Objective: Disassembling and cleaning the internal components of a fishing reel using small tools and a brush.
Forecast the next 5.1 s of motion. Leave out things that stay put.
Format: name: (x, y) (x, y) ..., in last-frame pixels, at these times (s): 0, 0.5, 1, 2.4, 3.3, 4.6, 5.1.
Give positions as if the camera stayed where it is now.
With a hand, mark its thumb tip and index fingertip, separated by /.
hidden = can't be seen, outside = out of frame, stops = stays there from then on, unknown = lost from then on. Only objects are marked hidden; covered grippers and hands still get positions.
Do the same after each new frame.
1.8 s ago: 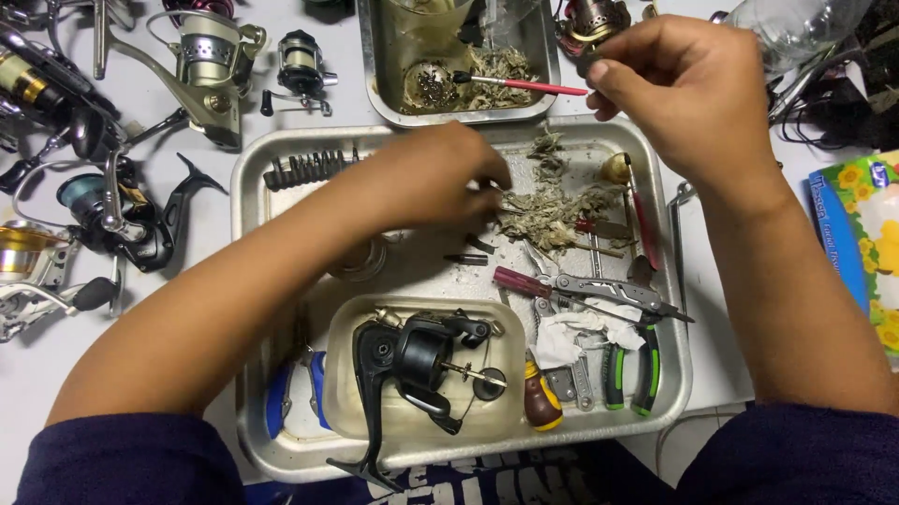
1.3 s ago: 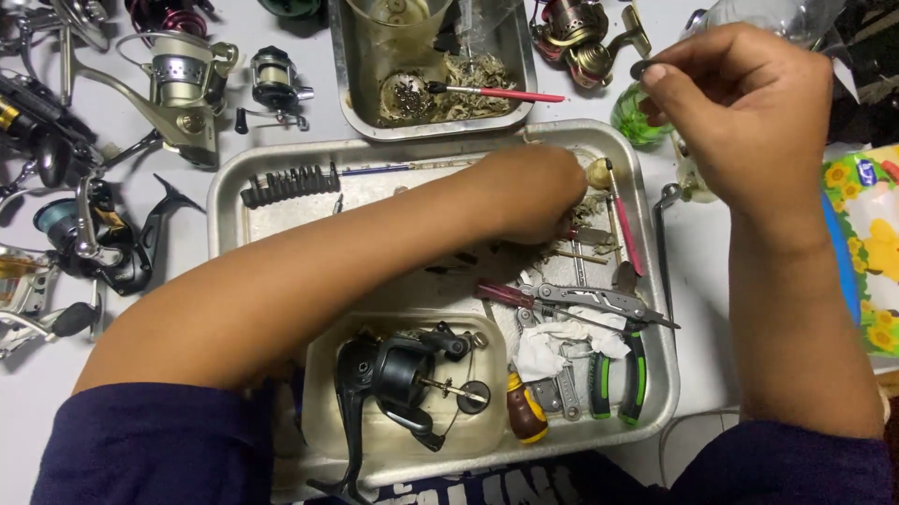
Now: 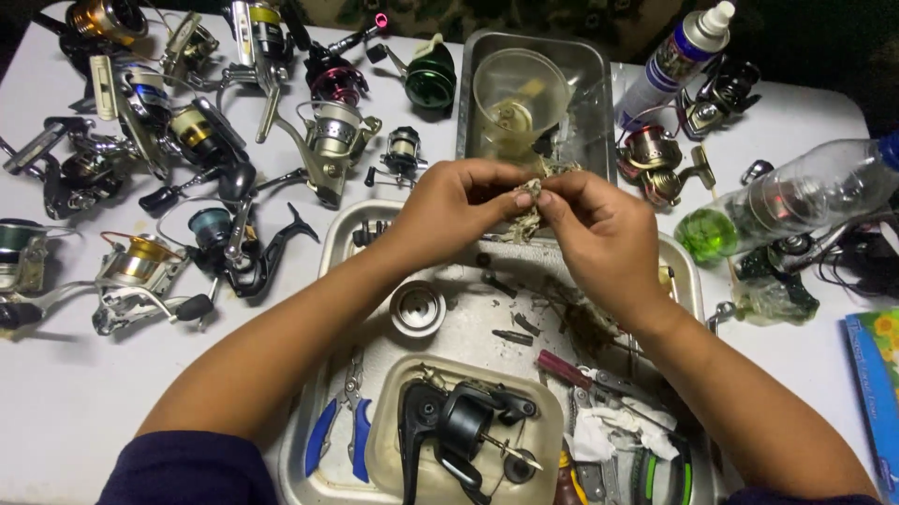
crumpled dirty tissue wad: (527, 210) (524, 203) (516, 178) (509, 178) (510, 192) (509, 198) (513, 203)
left hand: (534, 199)/(534, 177) (521, 180)/(532, 159) (506, 166)/(513, 148) (504, 181)/(508, 152) (515, 204)/(522, 176) (505, 190)/(512, 184) (507, 194)/(514, 182)
right hand: (541, 192)/(536, 188) (528, 188)/(531, 178) (507, 204)/(516, 171) (517, 190)/(527, 158) (519, 198)/(517, 170) (514, 200)/(516, 200) (529, 195)/(517, 196)

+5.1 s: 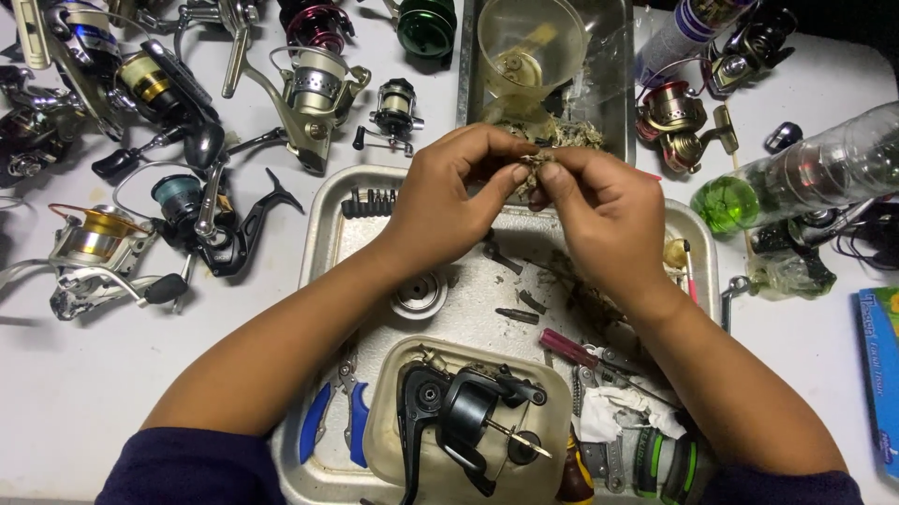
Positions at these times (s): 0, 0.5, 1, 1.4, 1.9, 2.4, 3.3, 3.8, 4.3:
crumpled dirty tissue wad: (530, 174) (521, 166) (523, 158) (508, 159) (516, 164) (527, 167) (517, 156) (514, 157) (522, 188)
left hand: (523, 163)/(531, 149) (518, 153)/(518, 156) (513, 152)/(521, 138) (508, 140)/(508, 146) (519, 148)/(519, 147) (525, 158)/(527, 150) (514, 163)/(522, 130) (513, 167)/(520, 132) (522, 200)/(539, 179)
right hand: (547, 165)/(533, 165) (541, 161)/(527, 169) (544, 156)/(538, 136) (517, 151)/(514, 136) (533, 166)/(523, 153) (538, 170)/(543, 155) (534, 154)/(537, 141) (537, 154)/(533, 147) (569, 147)/(565, 124)

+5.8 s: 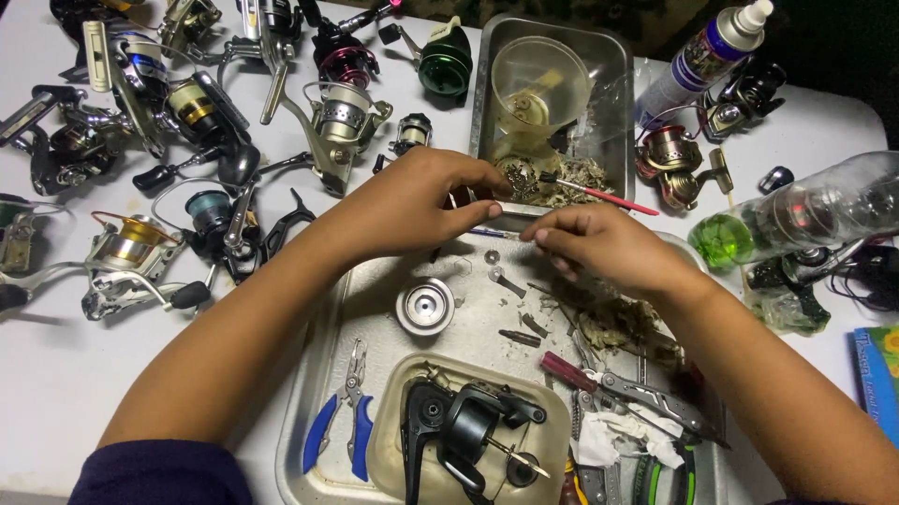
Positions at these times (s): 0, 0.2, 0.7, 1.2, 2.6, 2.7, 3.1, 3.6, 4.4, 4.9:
small silver washer: (525, 236) (524, 235) (522, 234) (508, 231) (501, 235) (485, 270) (480, 290) stops
small dark washer: (492, 257) (492, 257) (492, 257) (492, 257) (492, 257) (492, 257) (492, 257) (489, 253) (517, 206) (540, 69)
left hand: (496, 207)/(507, 196) (487, 200)/(501, 187) (499, 243)/(512, 214) (496, 230)/(503, 218) (480, 205)/(492, 182) (476, 190)/(489, 172) (476, 185)/(489, 171) (464, 175)/(479, 166) (493, 180)/(507, 160) (537, 71)/(542, 69)
right hand: (542, 229)/(524, 230) (552, 226)/(523, 193) (537, 231)/(510, 187) (527, 240)/(510, 211) (502, 249)/(492, 246) (495, 273)/(491, 271) (508, 288)/(512, 282) (504, 264)/(501, 248) (522, 222)/(518, 216) (591, 193)/(593, 164)

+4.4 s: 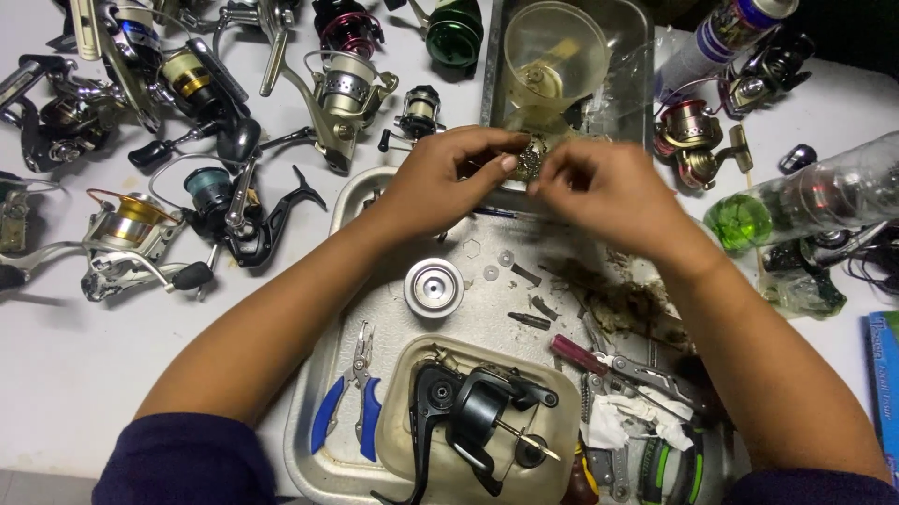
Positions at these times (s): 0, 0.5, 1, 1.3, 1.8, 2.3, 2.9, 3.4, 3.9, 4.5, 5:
small dark washer: (532, 184) (564, 33) (519, 62) (522, 69) (541, 71) (547, 87) (552, 94) (566, 97) (569, 97) (560, 103) (562, 99)
red-handled small brush: (625, 167) (613, 166) (636, 49) (638, 47) (642, 42) (616, 92) (618, 95) (632, 109) (626, 111) (617, 120) (646, 117)
left hand: (509, 156)/(524, 134) (559, 37)/(564, 35) (513, 64)/(520, 56) (519, 82)/(524, 68) (535, 97)/(535, 68) (543, 113)/(540, 76) (545, 117)/(544, 80) (562, 104)/(568, 88) (566, 100)/(571, 90) (555, 111)/(564, 94) (556, 113)/(565, 93)
right hand: (539, 200)/(534, 194) (611, 170)/(614, 139) (653, 63)/(650, 65) (612, 73)/(604, 63) (655, 61)/(653, 50) (626, 106)/(614, 99) (625, 108)/(621, 100) (649, 114)/(637, 105) (629, 117)/(633, 109) (626, 125)/(627, 116) (662, 124)/(656, 118)

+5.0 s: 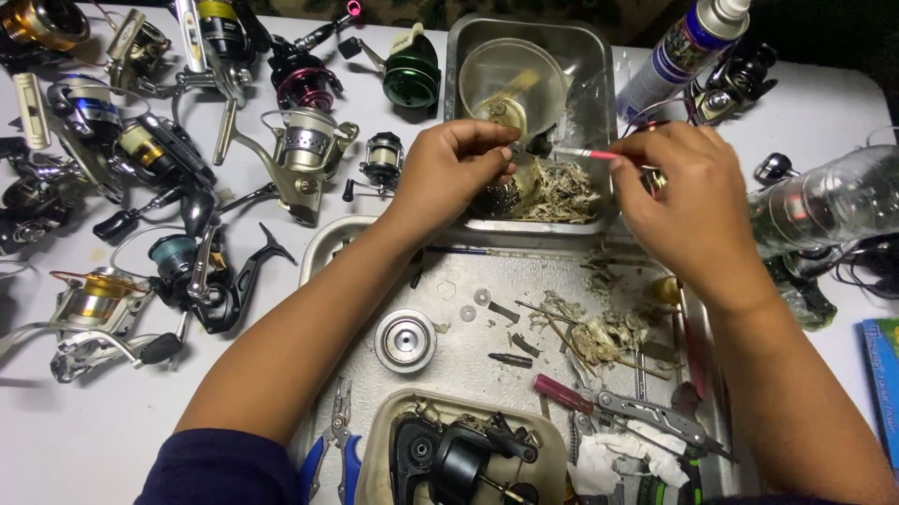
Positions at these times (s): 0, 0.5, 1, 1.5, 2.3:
small dark washer: (514, 143) (536, 161) (520, 151) (512, 151) (506, 141)
red-handled small brush: (601, 154) (588, 189) (588, 192) (588, 192) hidden
small dark flat strip: (503, 311) (503, 311) (503, 311) (495, 309) (535, 150)
left hand: (511, 156)/(518, 135) (520, 177)/(532, 160) (514, 164)/(523, 141) (510, 155)/(516, 145) (506, 146)/(515, 133)
right hand: (618, 161)/(613, 153) (591, 192)/(589, 181) (553, 287)/(557, 287) (495, 317)/(486, 299) (543, 167)/(539, 143)

